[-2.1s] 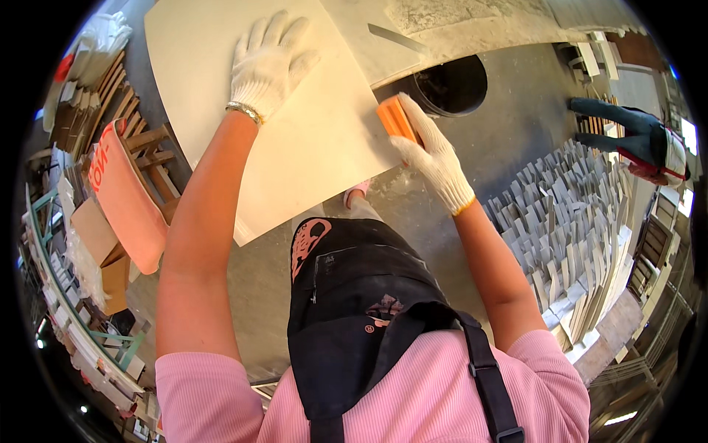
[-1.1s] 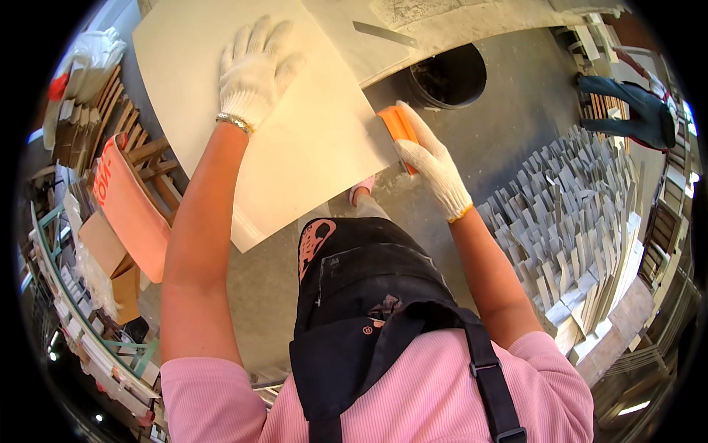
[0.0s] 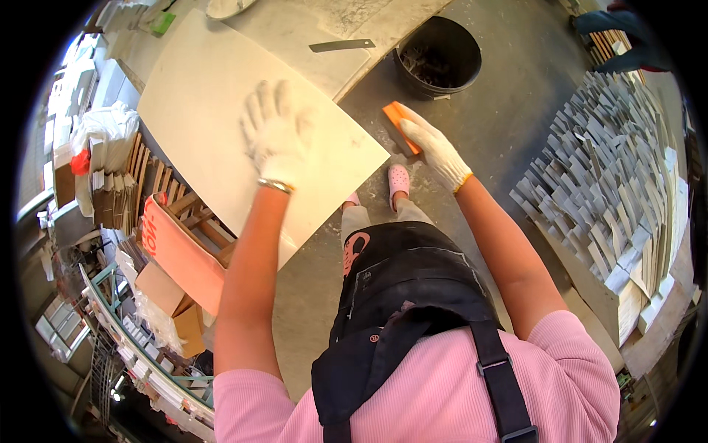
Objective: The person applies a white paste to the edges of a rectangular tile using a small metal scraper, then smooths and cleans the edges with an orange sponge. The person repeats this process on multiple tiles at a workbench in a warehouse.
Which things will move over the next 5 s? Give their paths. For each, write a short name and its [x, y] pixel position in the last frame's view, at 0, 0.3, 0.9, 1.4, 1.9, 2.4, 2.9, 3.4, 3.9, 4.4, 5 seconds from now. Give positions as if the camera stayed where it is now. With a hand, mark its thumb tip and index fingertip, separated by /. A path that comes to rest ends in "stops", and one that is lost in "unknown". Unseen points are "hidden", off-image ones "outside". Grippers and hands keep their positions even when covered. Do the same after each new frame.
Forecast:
orange sanding sponge: [400, 126] [445, 156] [384, 197] [443, 153] [418, 198] [395, 202] [391, 208] [389, 197] [409, 195] [429, 196] [441, 56]
left hand: [311, 114]/[286, 83] [449, 236]/[451, 194] [307, 196]/[298, 170] [361, 202]/[356, 160] [404, 149]/[393, 144] [274, 80]/[266, 55] [265, 84]/[260, 58] [265, 85]/[260, 58] [268, 87]/[261, 60] [278, 83]/[268, 59] [293, 76]/[282, 52]
right hand: [405, 123]/[397, 110] [450, 150]/[445, 136] [399, 210]/[369, 166] [441, 174]/[450, 121] [414, 217]/[437, 169] [414, 215]/[381, 172] [426, 202]/[366, 180] [414, 208]/[379, 152] [430, 205]/[390, 162] [447, 206]/[410, 174] [441, 69]/[453, 41]

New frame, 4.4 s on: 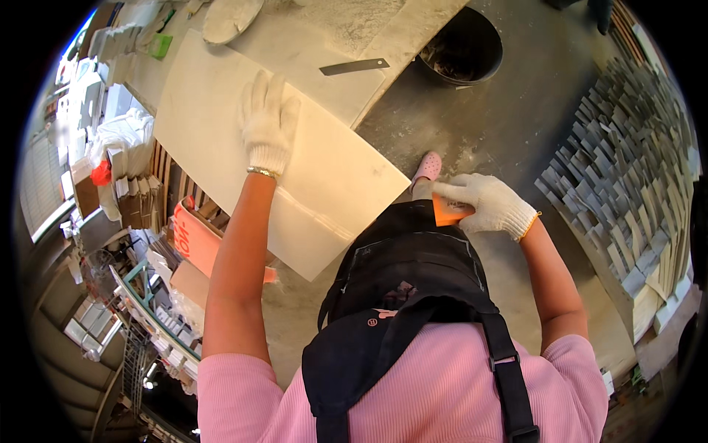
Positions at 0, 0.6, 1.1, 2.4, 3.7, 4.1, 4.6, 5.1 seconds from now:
large white rectangular tile: [271, 150] [271, 150] [271, 150] [271, 150] [260, 145] [236, 143] [235, 142] [193, 181]
orange sanding sponge: [450, 209] [457, 75] outside stops
left hand: [294, 101]/[280, 76] [308, 93]/[293, 69] [319, 93]/[302, 69] [303, 85]/[287, 61] [184, 147]/[171, 123] [206, 144]/[209, 128] [212, 142]/[214, 124] [172, 182]/[179, 170]
right hand: [468, 218]/[433, 188] [460, 92]/[473, 52] outside [417, 166]/[412, 141] [328, 262]/[349, 236] [334, 252]/[363, 230] [339, 254]/[367, 232] [353, 311]/[386, 281]

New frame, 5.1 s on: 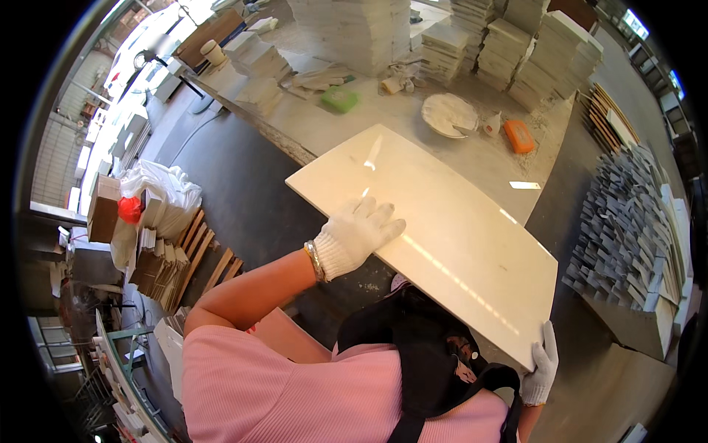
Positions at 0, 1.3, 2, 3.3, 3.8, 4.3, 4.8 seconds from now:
large white rectangular tile: [437, 233] [502, 157] [498, 138] [510, 193] [488, 238] [437, 240] [434, 223]
left hand: [375, 234]/[397, 222] [410, 54]/[395, 45] [417, 38]/[393, 33] [393, 115]/[390, 99] [347, 169]/[361, 153] [340, 237]/[364, 221] [358, 229]/[373, 212]
right hand: [539, 343]/[544, 323] [571, 236]/[562, 228] [538, 259]/[546, 241] [622, 277]/[607, 246] [599, 317]/[580, 286] [535, 314]/[523, 301] [527, 304]/[522, 297]

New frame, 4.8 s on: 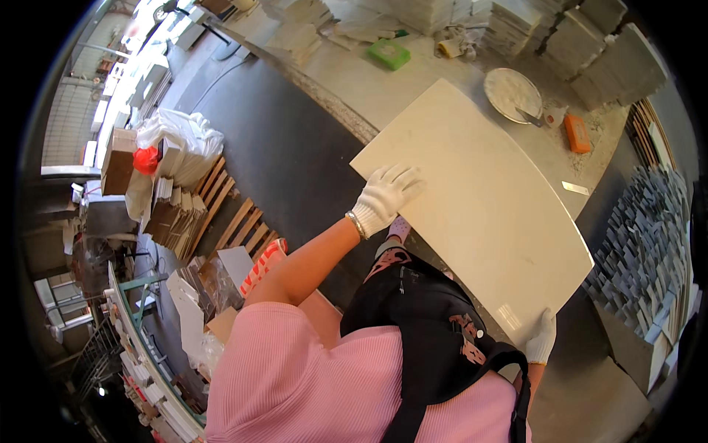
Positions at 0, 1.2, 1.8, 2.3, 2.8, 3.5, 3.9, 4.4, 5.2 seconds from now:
large white rectangular tile: [476, 205] [476, 199] [466, 219] [467, 247] [469, 214] [471, 236] [459, 222] [454, 213] [481, 157]
left hand: [401, 200]/[420, 185] [365, 164]/[369, 175] [357, 192]/[356, 201] [379, 140]/[374, 128] [429, 108]/[414, 114] [492, 120]/[487, 116] [506, 107]/[498, 106] [492, 105]/[484, 107] [488, 110]/[478, 113]
right hand: [549, 310]/[544, 301] [558, 322]/[550, 318] [555, 333]/[550, 327] [553, 338]/[548, 332] [552, 337]/[545, 330] [499, 354]/[494, 342] [462, 352]/[457, 338] [436, 353]/[431, 338] [534, 134]/[540, 132]

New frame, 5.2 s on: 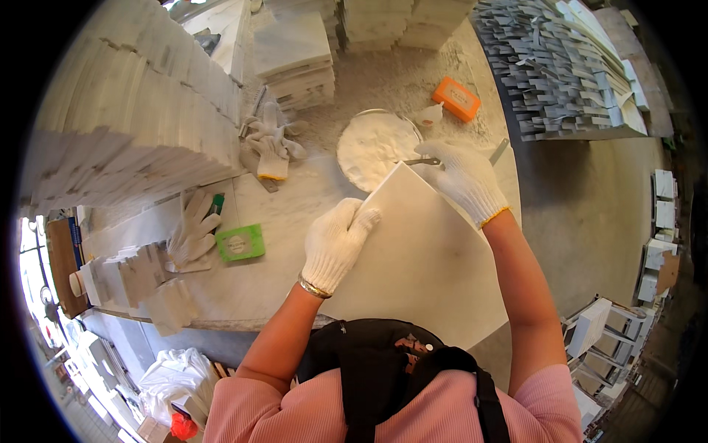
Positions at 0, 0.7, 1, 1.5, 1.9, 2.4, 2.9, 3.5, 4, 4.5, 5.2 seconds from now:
small metal scraper: [423, 161] [413, 144] [407, 145] [414, 148] [423, 155] [421, 156] [410, 144] [403, 151] [429, 157] [428, 160] [426, 162]
right hand: [427, 168]/[426, 152] [434, 146]/[428, 142] [429, 147]/[422, 143] [441, 149]/[431, 144] [450, 157]/[440, 150] [450, 166]/[442, 153] [436, 147]/[429, 142] [426, 151]/[418, 148] [461, 162]/[450, 149] [460, 167]/[451, 153] [461, 164]/[450, 158]

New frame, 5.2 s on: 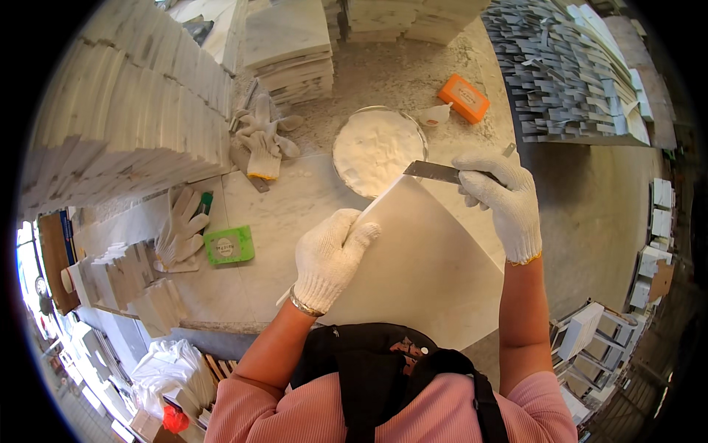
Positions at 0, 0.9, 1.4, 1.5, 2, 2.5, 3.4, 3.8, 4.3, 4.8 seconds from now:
small metal scraper: [433, 172] [416, 164] [422, 163] stops
small translucent glue bottle: [437, 115] [437, 115] [441, 113] [455, 116] [463, 180] [457, 184] [455, 183] [462, 178] [459, 117] [439, 118]
right hand: [469, 173]/[457, 165] [430, 155]/[431, 151] [435, 121]/[441, 110] [448, 125]/[447, 112] [459, 198]/[452, 166] [454, 204]/[452, 175] [455, 204]/[450, 174] [460, 197]/[457, 171] [456, 128]/[458, 118] [453, 125]/[457, 114]

